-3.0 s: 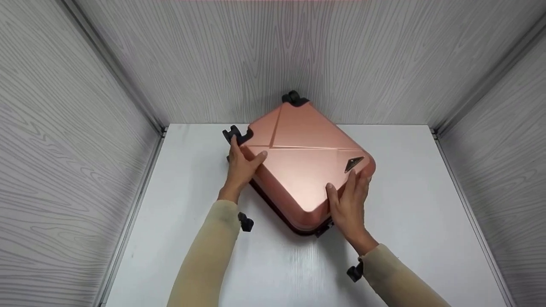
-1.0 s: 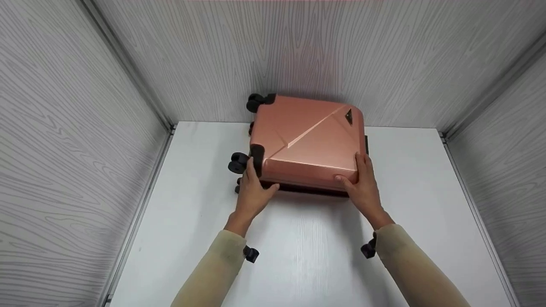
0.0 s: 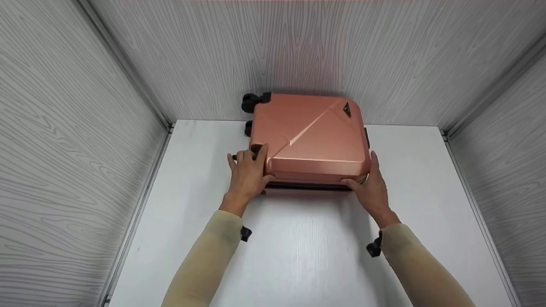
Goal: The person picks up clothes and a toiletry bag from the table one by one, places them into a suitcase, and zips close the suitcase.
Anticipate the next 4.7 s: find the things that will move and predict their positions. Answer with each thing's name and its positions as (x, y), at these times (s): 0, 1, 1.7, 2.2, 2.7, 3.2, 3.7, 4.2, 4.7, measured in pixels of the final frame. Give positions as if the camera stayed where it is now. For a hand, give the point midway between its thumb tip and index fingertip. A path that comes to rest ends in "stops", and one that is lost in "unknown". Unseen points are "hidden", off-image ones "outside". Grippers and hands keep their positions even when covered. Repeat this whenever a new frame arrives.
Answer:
left hand: (268, 156) (267, 153) (269, 152) (268, 150) (281, 149) stops
right hand: (353, 161) (347, 159) (348, 160) (353, 159) (359, 156) (359, 152) (362, 159) (363, 164) (365, 169)

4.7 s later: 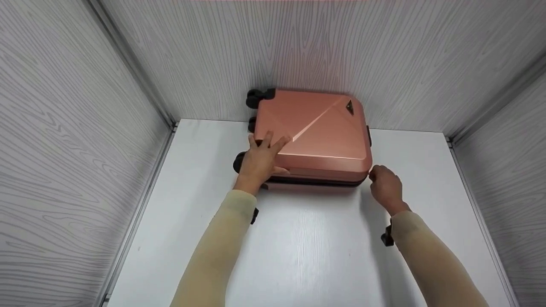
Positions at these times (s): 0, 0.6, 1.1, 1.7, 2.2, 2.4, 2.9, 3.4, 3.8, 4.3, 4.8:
right hand: (369, 174) (369, 177) (366, 181) (362, 181) (362, 180) (361, 180) (359, 184) (356, 186) (354, 187) (352, 187) (347, 188)

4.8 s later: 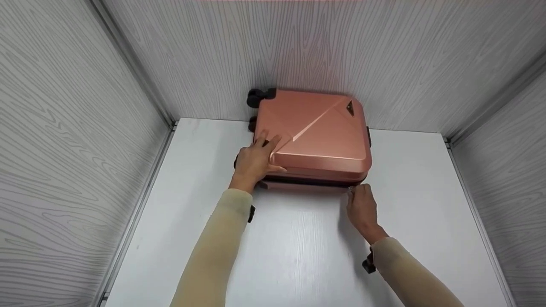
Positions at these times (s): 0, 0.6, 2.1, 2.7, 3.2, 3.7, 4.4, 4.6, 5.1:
right hand: (346, 188) (345, 188) (332, 188) (324, 188) (317, 187) (314, 187) (305, 187) (301, 187) (293, 187)

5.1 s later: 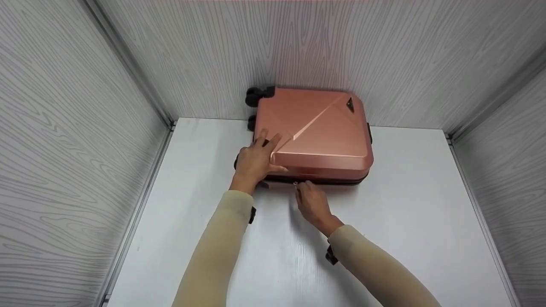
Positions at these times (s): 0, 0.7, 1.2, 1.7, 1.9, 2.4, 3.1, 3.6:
right hand: (293, 186) (282, 187) (277, 186) (281, 183) (288, 180) (330, 157) (348, 143) unknown

